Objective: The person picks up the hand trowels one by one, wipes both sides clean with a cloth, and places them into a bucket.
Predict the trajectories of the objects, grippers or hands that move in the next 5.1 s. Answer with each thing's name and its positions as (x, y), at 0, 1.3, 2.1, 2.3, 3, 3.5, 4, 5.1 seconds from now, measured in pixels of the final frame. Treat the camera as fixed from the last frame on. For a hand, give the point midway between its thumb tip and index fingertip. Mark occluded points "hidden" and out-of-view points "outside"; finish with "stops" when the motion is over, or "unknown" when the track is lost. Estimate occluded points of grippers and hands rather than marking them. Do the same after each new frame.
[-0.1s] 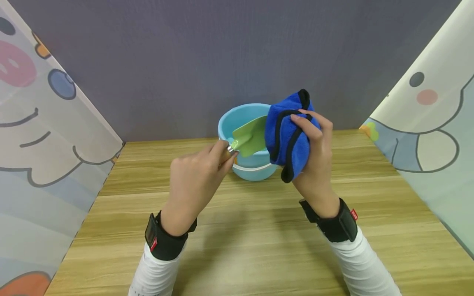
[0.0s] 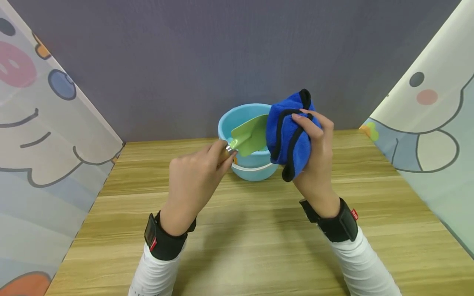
green hand trowel: (238, 142) (228, 136) (228, 137) (229, 137) (234, 140) (237, 142) (242, 143) (245, 143)
blue cloth with black trim: (290, 134) (292, 132) (296, 130) (299, 129) (297, 136) (273, 153) (254, 164) (255, 162)
left hand: (226, 154) (217, 145) (216, 145) (216, 144) (224, 145) (230, 150) (223, 154) (224, 154)
right hand: (289, 128) (290, 128) (296, 127) (298, 127) (297, 133) (269, 154) (249, 168) (249, 166)

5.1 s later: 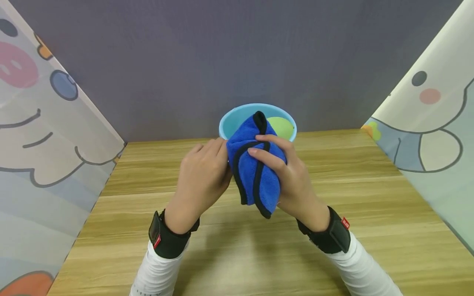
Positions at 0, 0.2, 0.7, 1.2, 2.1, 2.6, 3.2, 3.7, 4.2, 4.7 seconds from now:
blue cloth with black trim: (256, 163) (257, 164) (258, 162) (258, 161) (263, 157) (266, 155) (274, 150) (282, 142) (287, 139) (288, 138)
right hand: (250, 166) (251, 167) (251, 166) (252, 164) (258, 159) (261, 157) (271, 148) (280, 141) (286, 137) (286, 136)

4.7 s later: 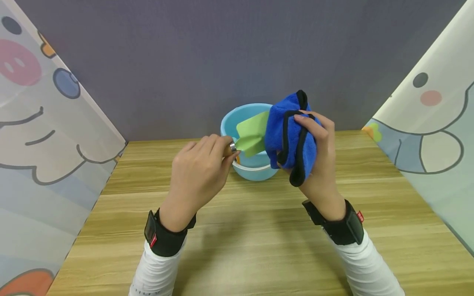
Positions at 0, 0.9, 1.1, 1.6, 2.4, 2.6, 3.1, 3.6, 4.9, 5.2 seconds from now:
blue cloth with black trim: (291, 137) (294, 135) (295, 135) (300, 131) (302, 131) (303, 131) (309, 132) (310, 135) (275, 159) (264, 163)
left hand: (231, 146) (231, 146) (231, 146) (230, 146) (231, 146) (231, 145) (230, 147) (231, 148) (236, 151) (230, 155)
right hand: (289, 135) (293, 131) (295, 131) (301, 128) (302, 127) (303, 126) (310, 127) (313, 129) (271, 159) (260, 165)

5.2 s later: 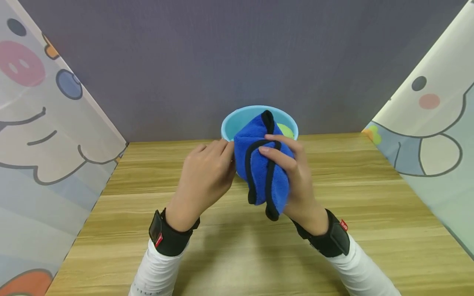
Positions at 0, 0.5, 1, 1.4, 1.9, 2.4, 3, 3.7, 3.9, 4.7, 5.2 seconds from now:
blue cloth with black trim: (264, 164) (259, 165) (260, 165) (260, 163) (263, 161) (266, 159) (267, 158) (268, 159) (270, 157) (289, 142) (295, 135)
right hand: (260, 166) (253, 167) (254, 165) (256, 164) (259, 162) (261, 162) (262, 161) (264, 160) (266, 157) (287, 140) (295, 133)

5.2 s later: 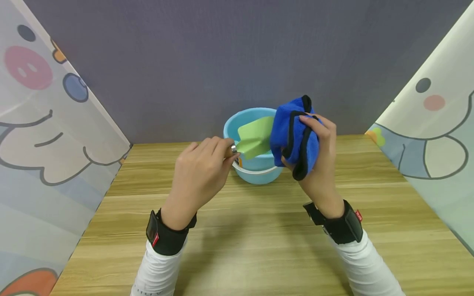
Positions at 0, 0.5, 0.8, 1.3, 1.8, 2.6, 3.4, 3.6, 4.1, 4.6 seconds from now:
blue cloth with black trim: (295, 136) (299, 134) (299, 134) (301, 133) (312, 133) (272, 161) (266, 159) (266, 158) stops
left hand: (232, 148) (229, 147) (225, 145) (227, 145) (228, 145) (232, 148) (237, 162) stops
right hand: (295, 134) (299, 130) (299, 130) (301, 129) (317, 127) (270, 160) (260, 161) stops

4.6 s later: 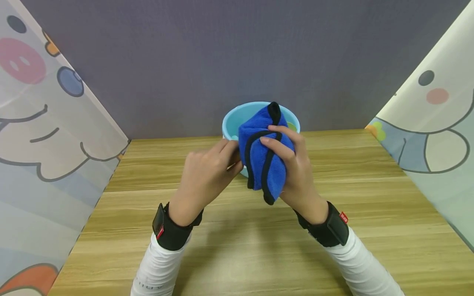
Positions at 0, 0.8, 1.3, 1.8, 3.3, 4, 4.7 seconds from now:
blue cloth with black trim: (266, 151) (271, 146) (275, 144) (279, 140) (287, 135) (292, 131) (300, 127)
left hand: (239, 157) (242, 150) (241, 148) (241, 148) (242, 145) (239, 144) (237, 144)
right hand: (261, 153) (266, 147) (271, 143) (275, 140) (285, 131) (290, 126) (300, 120)

